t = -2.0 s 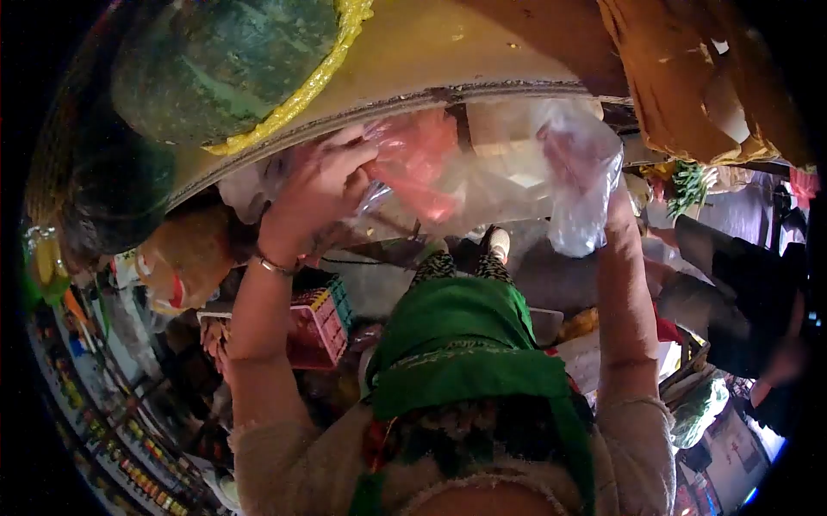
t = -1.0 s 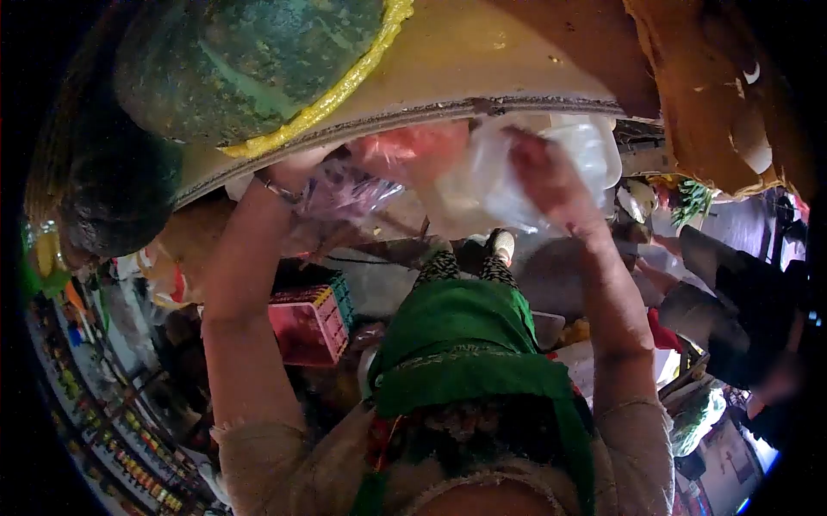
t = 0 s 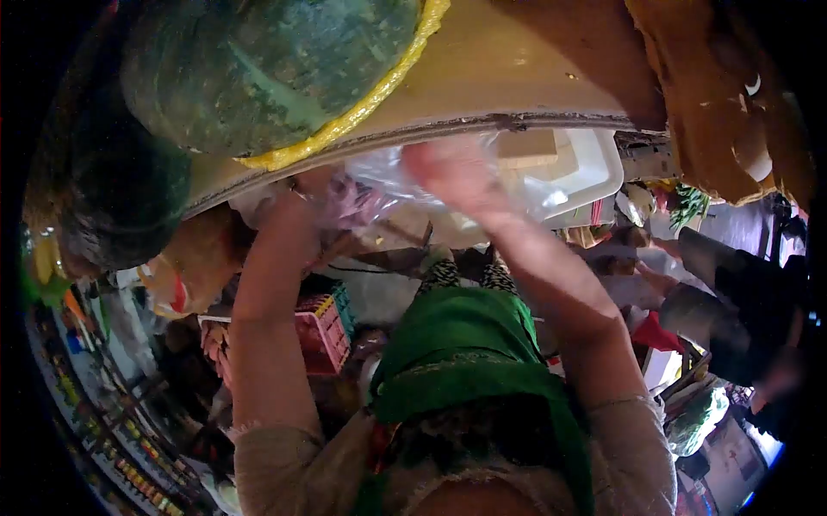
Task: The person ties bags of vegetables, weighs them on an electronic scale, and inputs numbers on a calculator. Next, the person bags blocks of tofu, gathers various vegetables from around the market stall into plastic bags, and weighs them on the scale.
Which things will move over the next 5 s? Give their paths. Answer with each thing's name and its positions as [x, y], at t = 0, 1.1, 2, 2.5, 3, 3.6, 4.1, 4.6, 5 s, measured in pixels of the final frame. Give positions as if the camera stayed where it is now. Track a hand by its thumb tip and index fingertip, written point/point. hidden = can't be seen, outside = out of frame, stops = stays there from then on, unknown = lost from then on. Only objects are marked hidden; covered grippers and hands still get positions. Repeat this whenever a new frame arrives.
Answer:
small clear plastic bag: [498, 181] [483, 182] [512, 149] [607, 213] [658, 292] [692, 404] [690, 443] [674, 425] [681, 419]
block of tofu: [526, 146] [526, 146] [567, 160] [588, 169] [648, 314] [699, 434] [693, 468] [676, 431] [686, 425]
translucent plastic cover sheet: [394, 181] [427, 215] [488, 203] stops
left hand: [372, 128]/[375, 107] [375, 146]/[379, 123] [387, 125]/[389, 118] [383, 117]/[389, 103] [400, 183]/[406, 148] [618, 472]/[660, 471] [670, 438]/[689, 435] outside [675, 480]/[685, 467]
right hand: [418, 154]/[417, 142] [390, 162]/[398, 151] [470, 121]/[474, 91] [636, 165]/[598, 134] [662, 295]/[642, 232] [662, 421]/[723, 344] [665, 465]/[707, 417] [671, 434]/[687, 398] [684, 428]/[691, 395]

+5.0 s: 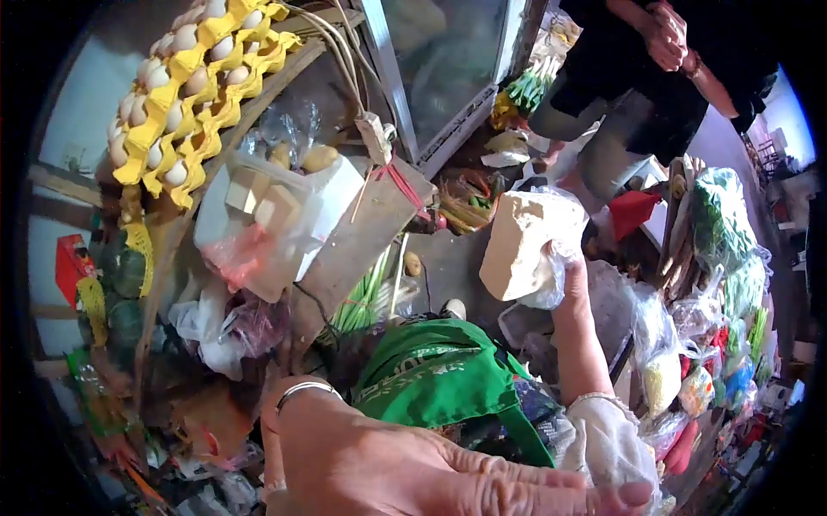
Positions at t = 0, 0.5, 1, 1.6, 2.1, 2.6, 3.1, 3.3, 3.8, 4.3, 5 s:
small clear plastic bag: [556, 245] [544, 276] [368, 255] [272, 232] [268, 236] [264, 241] [303, 211] [289, 207] [306, 263] [463, 240] [614, 268]
block of tofu: [523, 243] [539, 250] [349, 251] hidden hidden hidden hidden hidden [269, 206] [269, 206] hidden
translucent plastic cover sheet: [282, 258] [282, 258] [282, 258] [282, 258] [282, 258] [282, 258] [277, 261] [269, 262] [263, 211] stops
left hand: [444, 313]/[476, 282] [401, 311]/[406, 283] [259, 294]/[237, 280] [249, 279]/[223, 268] [256, 283]/[233, 270] [253, 280]/[231, 270] [245, 277]/[235, 268] [237, 273]/[228, 265] [243, 250]/[242, 237] [292, 212]/[273, 190] [455, 234]/[454, 224]
right hand: [561, 246]/[543, 214] [555, 237]/[530, 222] [353, 216]/[339, 222] [248, 221]/[253, 207] [240, 250]/[241, 238] [242, 211]/[245, 203] [273, 240]/[267, 226] [268, 234]/[266, 232] [325, 261]/[319, 253] [476, 224]/[470, 223] [627, 256]/[617, 250]

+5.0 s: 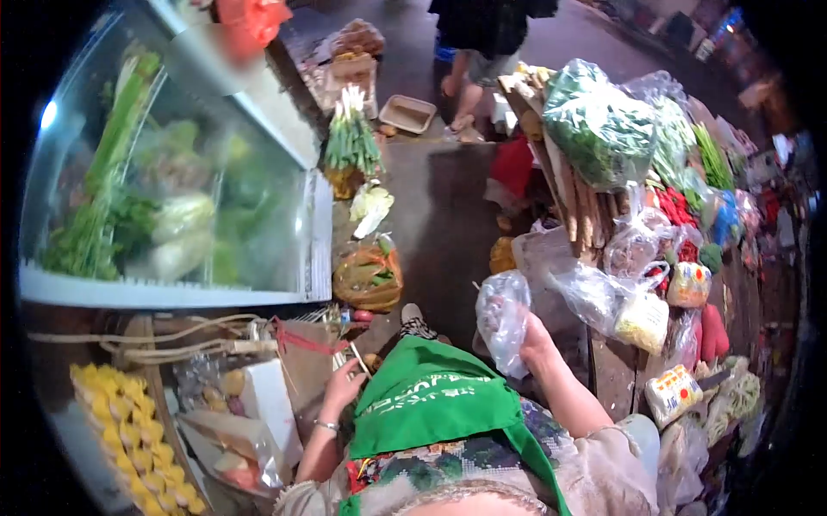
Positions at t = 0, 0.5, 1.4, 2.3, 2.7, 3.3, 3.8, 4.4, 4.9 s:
small clear plastic bag: [503, 322] [521, 254] [587, 100] [625, 108] [592, 1] [530, 35] [530, 74] [538, 81] [530, 22]
large bag of dark leafy greens: [600, 129] [600, 129] [590, 114] [597, 141] [573, 44] [515, 52] [526, 104] [528, 116] [535, 123]
left hand: [361, 377]/[355, 365] [354, 310]/[353, 311] [401, 142]/[397, 142] [422, 55]/[422, 58] [435, 45]/[436, 47] [404, 40]/[404, 43] [407, 27]/[407, 32] [453, 12]/[453, 15] [453, 6]/[453, 8]
right hand: [509, 299]/[495, 301] [537, 233]/[522, 229] [599, 89]/[607, 85] [648, 99]/[653, 99] outside [544, 32]/[545, 33] [542, 74]/[544, 76] [552, 82]/[553, 85] [539, 22]/[539, 24]

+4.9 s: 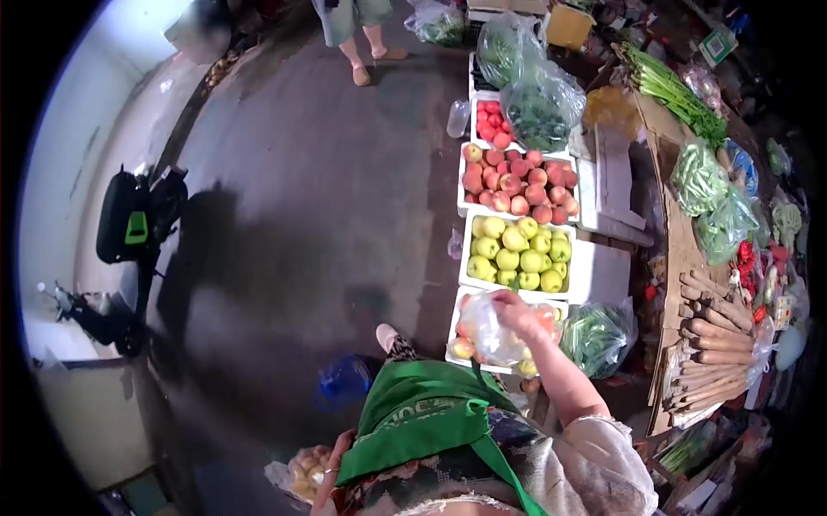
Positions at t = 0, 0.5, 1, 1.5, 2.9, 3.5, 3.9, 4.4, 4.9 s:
small clear plastic bag: [491, 330] [486, 311] [510, 199] [449, 62] outside outside [611, 11] [638, 15] [634, 11]
left hand: [358, 435]/[359, 433] [300, 362]/[298, 361] [333, 180]/[330, 180] [306, 119]/[306, 124] outside outside [575, 5]/[582, 10] [610, 4]/[603, 3] [616, 21]/[613, 24]
right hand: [489, 303]/[486, 301] [497, 294]/[498, 284] [521, 187]/[522, 185] [460, 56]/[463, 58] [516, 6]/[521, 11] [590, 6]/[595, 11] [615, 17]/[619, 22] [644, 22]/[644, 23] [635, 12]/[634, 13]

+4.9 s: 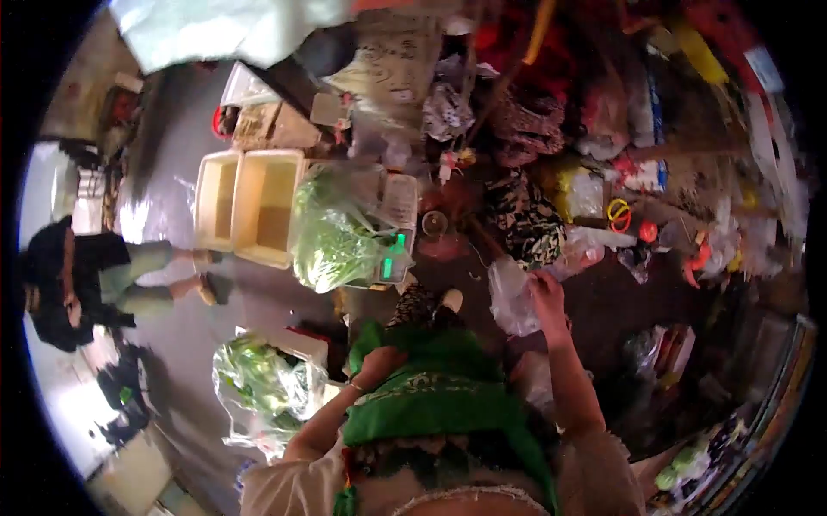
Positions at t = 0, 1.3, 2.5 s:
small clear plastic bag: [513, 297] hidden [443, 235]
left hand: [404, 356]/[393, 359] [466, 331]/[447, 334] [447, 344]/[436, 349]
right hand: [528, 280]/[529, 271] [434, 221]/[430, 212] [444, 271]/[442, 277]

